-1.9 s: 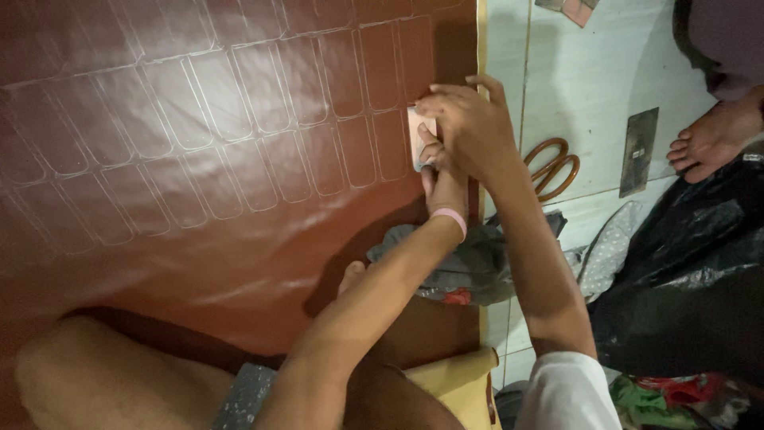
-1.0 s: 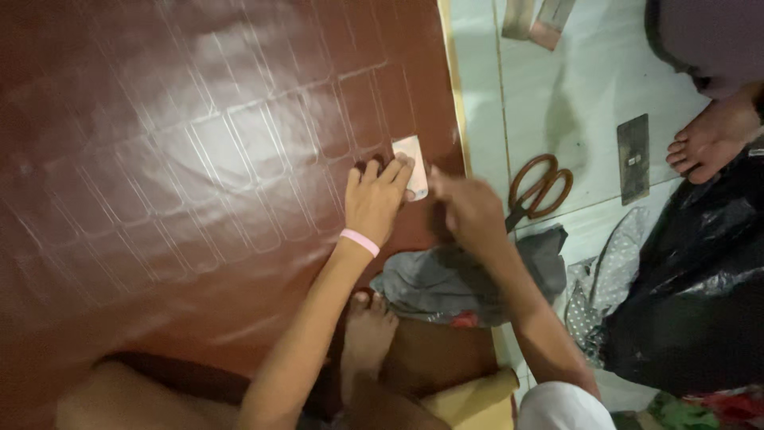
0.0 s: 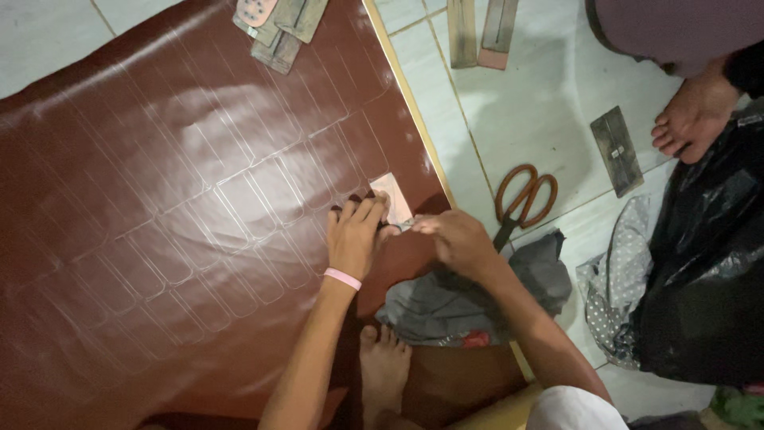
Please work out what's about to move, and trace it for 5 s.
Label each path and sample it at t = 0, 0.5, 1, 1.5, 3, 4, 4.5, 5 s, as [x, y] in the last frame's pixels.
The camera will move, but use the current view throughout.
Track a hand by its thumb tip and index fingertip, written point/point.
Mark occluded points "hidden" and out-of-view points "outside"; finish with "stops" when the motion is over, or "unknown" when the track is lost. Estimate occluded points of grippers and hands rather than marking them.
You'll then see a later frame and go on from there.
small rounded pink template: [392, 201] [276, 198] stops
long forked pink template: hidden hidden outside outside [369, 139] [362, 131] stops
left hand: [399, 230]/[385, 193] [300, 205]/[282, 172] [106, 184]/[75, 169] [218, 243]/[206, 249] [364, 198]/[362, 170] [364, 190]/[361, 158] [373, 188]/[362, 155] [378, 185]/[365, 152]
right hand: [432, 229]/[419, 224] [464, 209]/[466, 207] [401, 203]/[412, 193] [405, 193]/[414, 181] [385, 193]/[401, 174] [392, 212]/[394, 190] stops

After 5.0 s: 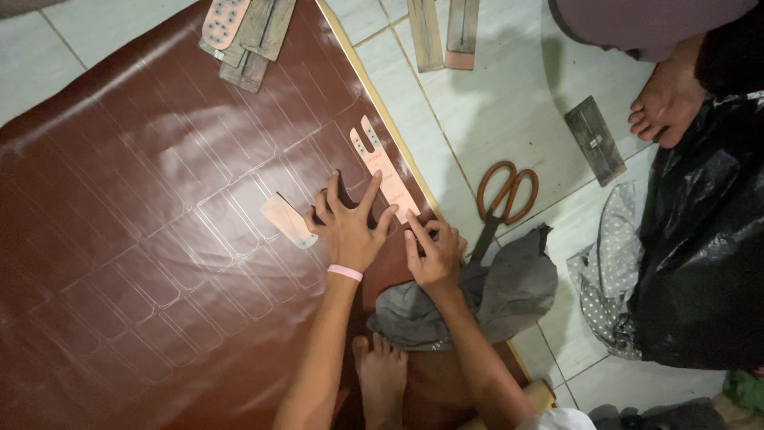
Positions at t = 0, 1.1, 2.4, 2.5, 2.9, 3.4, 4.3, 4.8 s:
long forked pink template: [384, 172] [363, 183] [354, 196] [353, 197] [353, 202] [358, 202] [356, 194] [342, 193]
thin metal scribing tool: hidden hidden hidden [357, 168] [351, 132] hidden hidden [360, 147]
left hand: [395, 210]/[379, 178] [428, 212]/[407, 180] [382, 213]/[358, 169] [384, 215]/[357, 170] [382, 219]/[359, 150] [384, 222]/[361, 148] [380, 212]/[363, 168] [374, 209]/[360, 171]
right hand: [408, 235]/[409, 212] [398, 228]/[390, 226] [377, 157]/[358, 151] [377, 167]/[363, 166] [371, 136]/[356, 132] [405, 186]/[385, 171] [413, 181]/[397, 173] [383, 151]/[366, 145]

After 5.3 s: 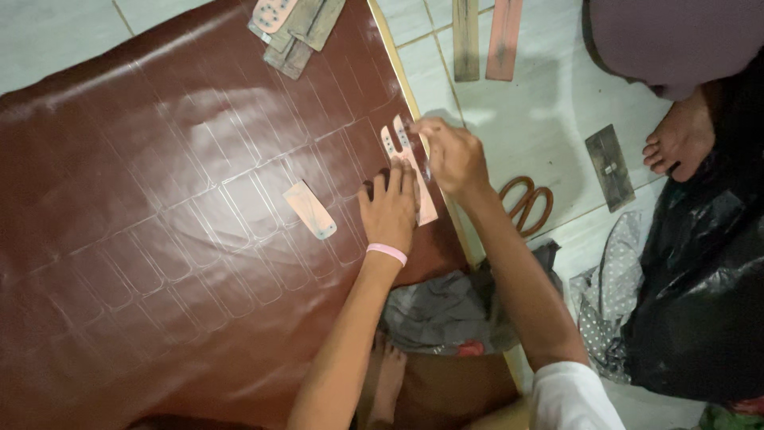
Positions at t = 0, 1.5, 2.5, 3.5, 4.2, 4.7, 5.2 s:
long forked pink template: [411, 171] [411, 169] [169, 359] [114, 357] [81, 377] stops
left hand: [412, 193]/[405, 162] [413, 200]/[405, 159] [188, 419]/[176, 369] [162, 400]/[136, 371] outside outside outside
right hand: [432, 133]/[416, 127] [429, 131]/[413, 124] [391, 304]/[392, 292] [420, 269]/[420, 261] [424, 242]/[435, 209] outside/[85, 428] outside

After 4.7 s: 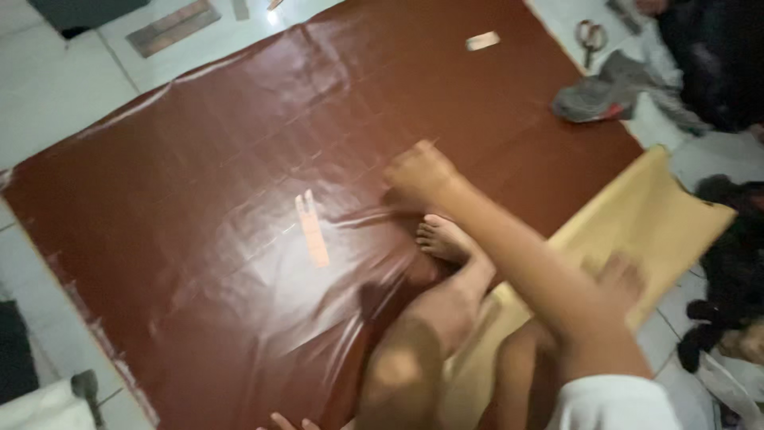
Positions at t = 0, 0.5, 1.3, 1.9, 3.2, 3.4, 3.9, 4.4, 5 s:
long forked pink template: [313, 229] [313, 229] [417, 179] [360, 279] [368, 282] stops
left hand: [298, 357]/[277, 349] [264, 377]/[254, 374] [313, 405]/[301, 398] [352, 316]/[323, 277] [365, 316]/[334, 275] [366, 314]/[335, 274] [367, 313]/[338, 274] [365, 315]/[337, 276] [363, 307]/[340, 278]
right hand: [399, 204]/[398, 191] [390, 244]/[393, 225] [436, 207]/[445, 177] [368, 305]/[363, 270] [382, 308]/[365, 271] stops

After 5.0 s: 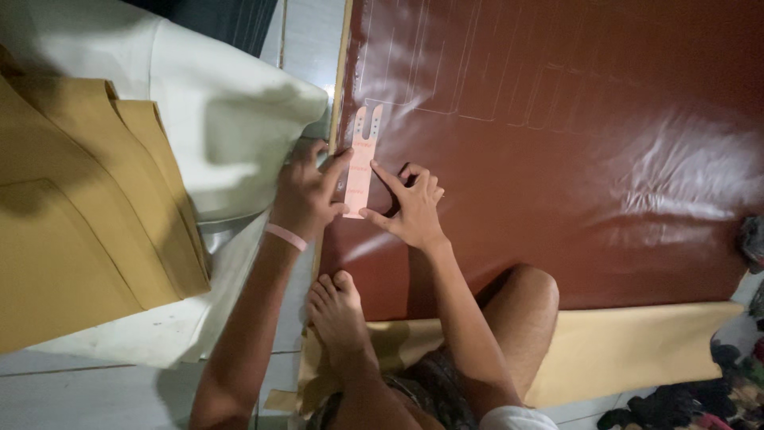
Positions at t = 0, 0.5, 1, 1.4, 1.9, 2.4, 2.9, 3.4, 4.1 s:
long forked pink template: [361, 164] [378, 152] [375, 147] [384, 145] [386, 152] [374, 159] stops
thin metal scribing tool: hidden hidden hidden [408, 92] [404, 102] [396, 103] [404, 107] [405, 114] [381, 225]
left hand: [342, 201]/[347, 152] [370, 198]/[388, 154] [411, 192]/[388, 161] [400, 163]/[395, 134] [374, 154]/[379, 144] [359, 155]/[380, 121] [362, 155]/[383, 123] stops
right hand: [361, 218]/[376, 168] [433, 155]/[421, 142] [374, 203]/[360, 199] [439, 109]/[419, 92] [426, 126]/[413, 113] [424, 111]/[409, 96] [427, 121]/[417, 106] [427, 138]/[415, 125] [403, 234]/[389, 230]

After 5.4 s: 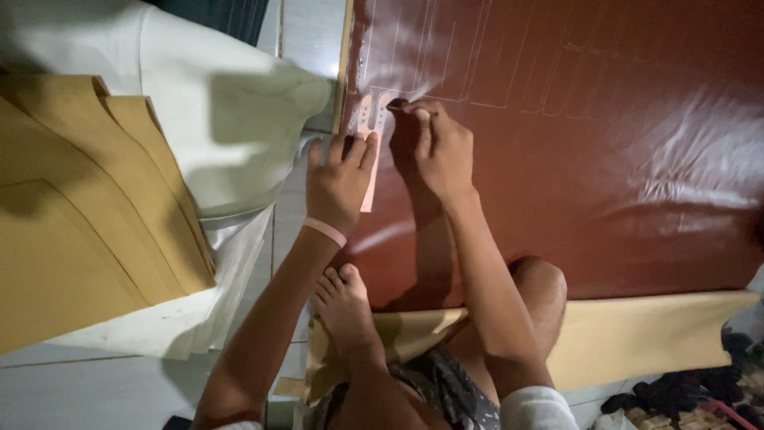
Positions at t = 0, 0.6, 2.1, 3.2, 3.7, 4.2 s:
long forked pink template: [370, 153] [371, 154] [391, 166] [390, 166] [390, 164] [392, 154]
left hand: [363, 154]/[374, 129] [363, 163]/[373, 134] [374, 213]/[381, 158] [372, 210]/[380, 157] [371, 216]/[379, 155] [371, 198]/[393, 160]
right hand: [419, 110]/[410, 105] [397, 119]/[387, 116] [388, 223]/[404, 177] [386, 222]/[403, 177] [386, 220]/[403, 174] [449, 163]/[445, 151]

